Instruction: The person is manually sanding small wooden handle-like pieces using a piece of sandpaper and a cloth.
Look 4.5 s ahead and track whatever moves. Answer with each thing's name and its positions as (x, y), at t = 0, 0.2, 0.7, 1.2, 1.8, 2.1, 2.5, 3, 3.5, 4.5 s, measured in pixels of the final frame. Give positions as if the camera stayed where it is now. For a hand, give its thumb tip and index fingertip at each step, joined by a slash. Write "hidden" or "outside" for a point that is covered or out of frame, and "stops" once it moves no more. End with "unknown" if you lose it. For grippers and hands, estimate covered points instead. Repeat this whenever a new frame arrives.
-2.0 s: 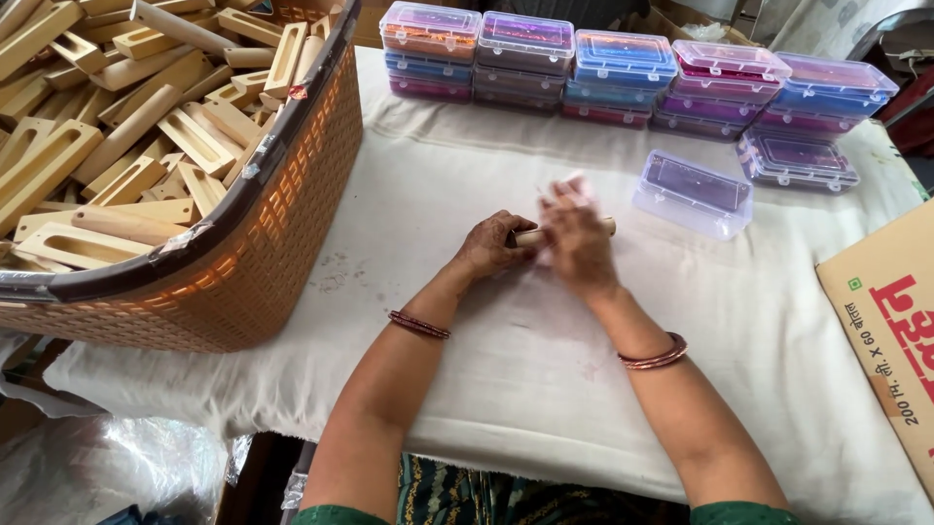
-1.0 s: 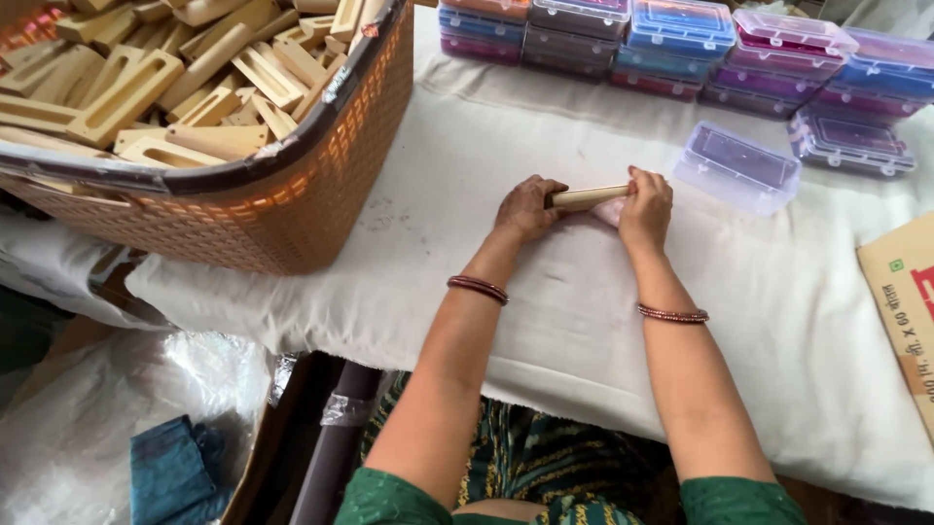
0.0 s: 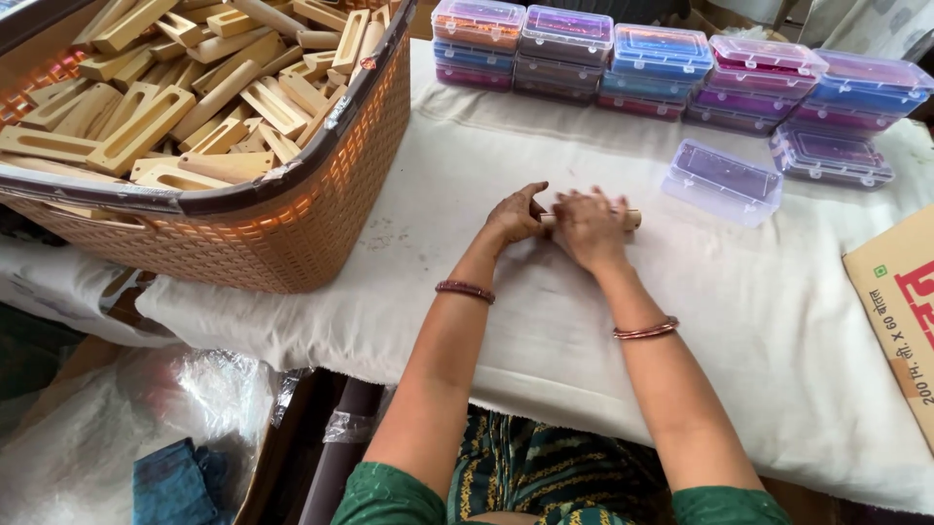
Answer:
slotted wooden handle: (590, 220) (591, 218) (580, 164) (582, 207) (596, 222) (591, 189) (532, 194) (592, 222) stops
pale pink sandpaper piece: (572, 216) (602, 238) (595, 188) (630, 208) (619, 218) (587, 193) (555, 225) (586, 184) (611, 235) (596, 239)
left hand: (543, 230)/(544, 184) (551, 234)/(556, 195) (561, 188)/(570, 180) (564, 202)/(574, 200) (588, 211)/(601, 215) (578, 189)/(588, 182) (520, 163)/(494, 137) (555, 211)/(558, 201) (562, 245)/(555, 217) (559, 243)/(551, 224)
right hand: (566, 213)/(567, 196) (602, 201)/(611, 201) (569, 210)/(573, 181) (652, 176)/(652, 165) (625, 187)/(621, 175) (610, 182)/(621, 162) (552, 228)/(553, 183) (570, 211)/(557, 181) (612, 201)/(615, 186) (591, 210)/(603, 198)

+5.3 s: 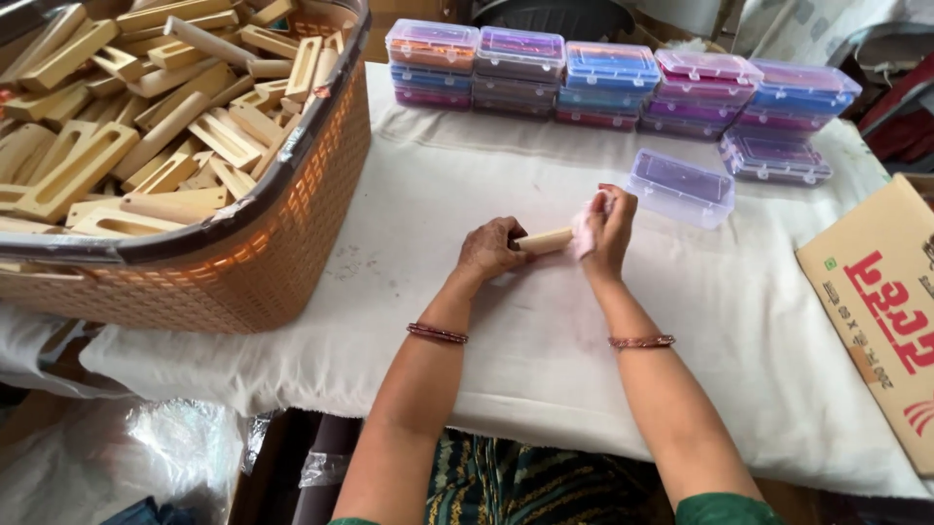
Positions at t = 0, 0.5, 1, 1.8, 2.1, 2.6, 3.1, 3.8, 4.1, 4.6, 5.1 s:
pale pink sandpaper piece: (585, 229) (597, 248) (586, 209) (585, 219) (530, 221) (556, 228) (596, 231) (583, 245) (541, 207) (574, 233) (565, 240)
left hand: (534, 259)/(522, 236) (531, 253)/(518, 232) (528, 252)/(519, 230) (533, 253)/(524, 230) (518, 247)/(516, 230) (528, 247)/(518, 228) (532, 252)/(520, 230) (530, 254)/(521, 228) (517, 245)/(511, 233) (523, 239)/(518, 217) (516, 239)/(512, 216)
right hand: (589, 191)/(591, 188) (603, 212)/(612, 200) (597, 200)/(587, 194) (584, 202)/(590, 194) (518, 225)/(519, 207) (552, 213)/(554, 202) (601, 206)/(601, 193) (595, 206)/(602, 207) (525, 223)/(525, 206) (559, 202)/(576, 201) (555, 206)/(574, 219)

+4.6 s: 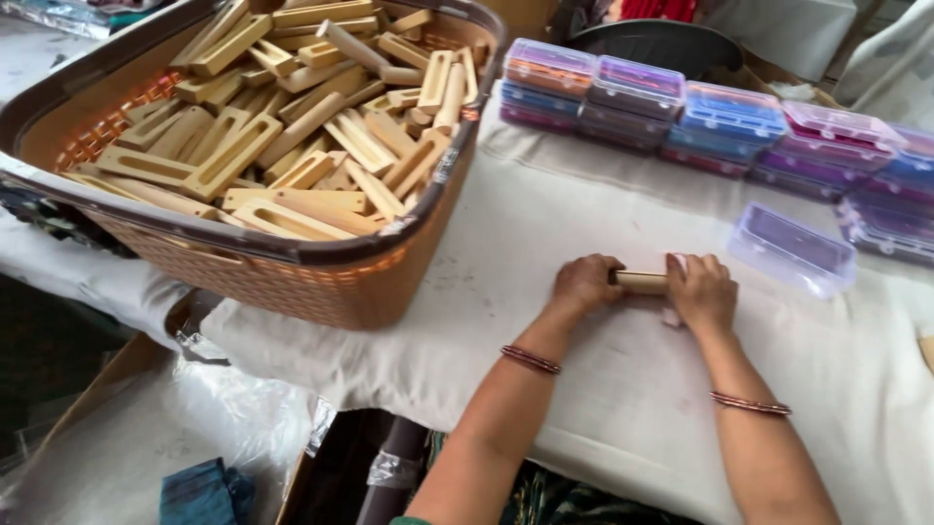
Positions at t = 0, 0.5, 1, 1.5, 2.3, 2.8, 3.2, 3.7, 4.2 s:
slotted wooden handle: (657, 283) (651, 286) (657, 278) (664, 273) (637, 274) (651, 250) (649, 281) (659, 242) (651, 263)
pale pink sandpaper piece: (674, 292) (667, 300) (676, 283) (648, 273) (654, 287) (697, 251) (689, 265) (640, 265) (685, 246)
left hand: (623, 292)/(619, 267) (617, 292)/(614, 266) (630, 282)/(622, 258) (624, 275)/(619, 256) (603, 283)/(599, 259) (630, 261)/(632, 240) (654, 260)/(663, 261) (628, 244)/(645, 251) (645, 251)/(654, 243)
right hand: (665, 258)/(679, 259) (662, 264)/(678, 279) (672, 245)/(681, 248) (646, 259)/(648, 254) (660, 257)/(666, 243) (698, 259)/(700, 240) (689, 273)/(701, 231) (627, 289)/(632, 244) (671, 264)/(686, 229)

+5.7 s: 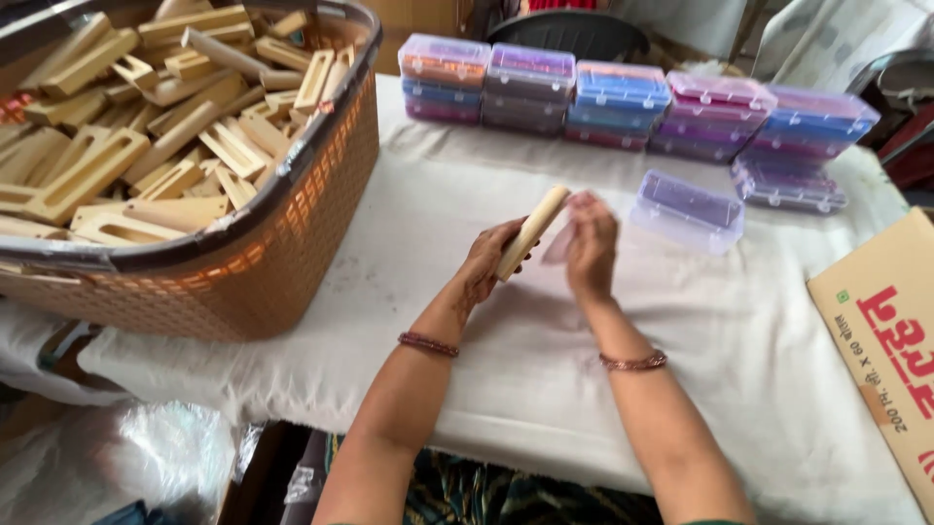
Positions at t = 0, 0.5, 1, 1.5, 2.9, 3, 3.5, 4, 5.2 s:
slotted wooden handle: (531, 232) (541, 238) (510, 225) (542, 242) (536, 243) stops
pale pink sandpaper piece: (563, 239) (586, 239) (552, 248) (585, 213) (561, 226) (561, 213) (560, 222) (517, 226) (532, 235)
left hand: (520, 222)/(537, 221) (527, 228)/(540, 227) (495, 216)/(508, 214) (528, 229)/(542, 231) (512, 266)/(506, 240) (512, 266)/(507, 241) (507, 266)/(511, 232) (501, 260)/(492, 190) (509, 265)/(498, 194)
right hand: (570, 216)/(568, 202) (610, 210)/(594, 209) (555, 218)/(557, 212) (594, 190)/(589, 193) (553, 216)/(564, 206) (552, 214)/(556, 202) (551, 218)/(563, 216) (507, 230)/(513, 209) (530, 215)/(534, 206)

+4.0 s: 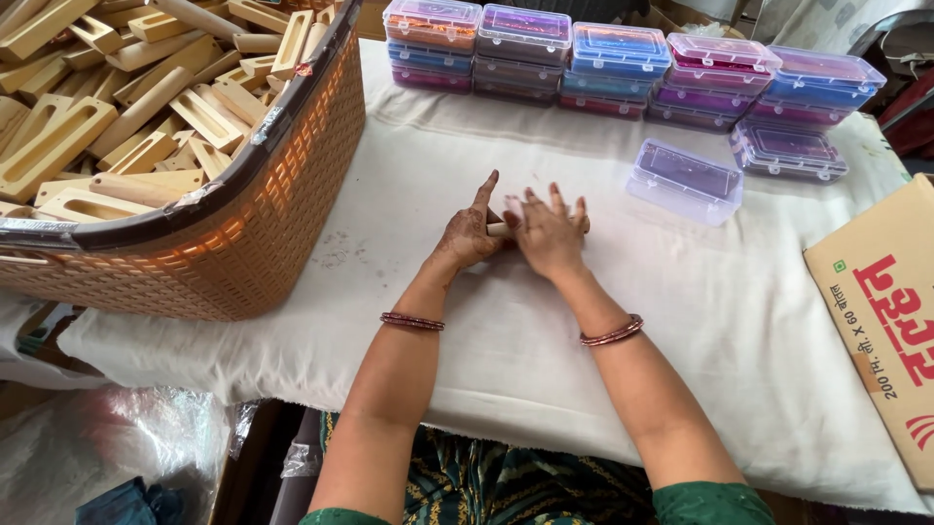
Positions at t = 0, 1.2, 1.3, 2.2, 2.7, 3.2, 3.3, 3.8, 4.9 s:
slotted wooden handle: (537, 227) (534, 231) (544, 227) (527, 179) (549, 227) (550, 209) (550, 228) (499, 187) (521, 211)
pale pink sandpaper piece: (520, 209) (535, 218) (518, 220) (565, 201) (579, 217) (548, 230) (559, 237) (540, 205) (530, 217)
left hand: (503, 244)/(493, 173) (512, 249)/(499, 177) (505, 246)/(495, 174) (516, 203)/(517, 185) (536, 222)/(545, 217) (504, 206)/(530, 215) (517, 213)/(534, 223) (484, 186)/(493, 196) (523, 236)/(522, 221)
right hand: (509, 214)/(515, 192) (533, 198)/(537, 188) (504, 217)/(508, 208) (565, 191)/(574, 178) (584, 190)/(587, 157) (483, 246)/(483, 219) (508, 234)/(507, 201) (535, 208)/(548, 193) (532, 195)/(545, 183)

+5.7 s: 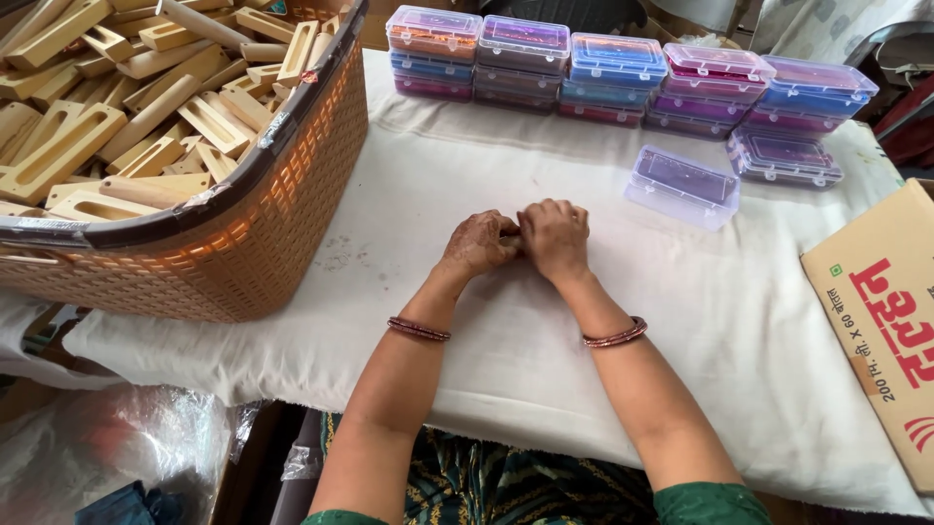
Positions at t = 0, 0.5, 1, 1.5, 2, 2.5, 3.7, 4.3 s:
slotted wooden handle: (537, 235) (549, 237) (538, 230) (537, 204) (541, 220) (496, 183) (532, 221) (537, 222)
pale pink sandpaper piece: (555, 217) (568, 215) (552, 190) (560, 195) (578, 237) (525, 228) (564, 230) (522, 208)
left hand: (516, 255)/(517, 235) (526, 263)/(526, 232) (532, 238)/(528, 226) (508, 209)/(526, 213) (524, 218)/(533, 227) (497, 199)/(477, 171) (502, 225)/(504, 211) (496, 242)/(494, 227)
right hand: (519, 214)/(528, 212) (577, 198)/(577, 198) (524, 217)/(528, 207) (516, 226)/(525, 208) (592, 185)/(588, 187) (515, 232)/(528, 186) (580, 219)/(561, 204) (495, 232)/(490, 202)

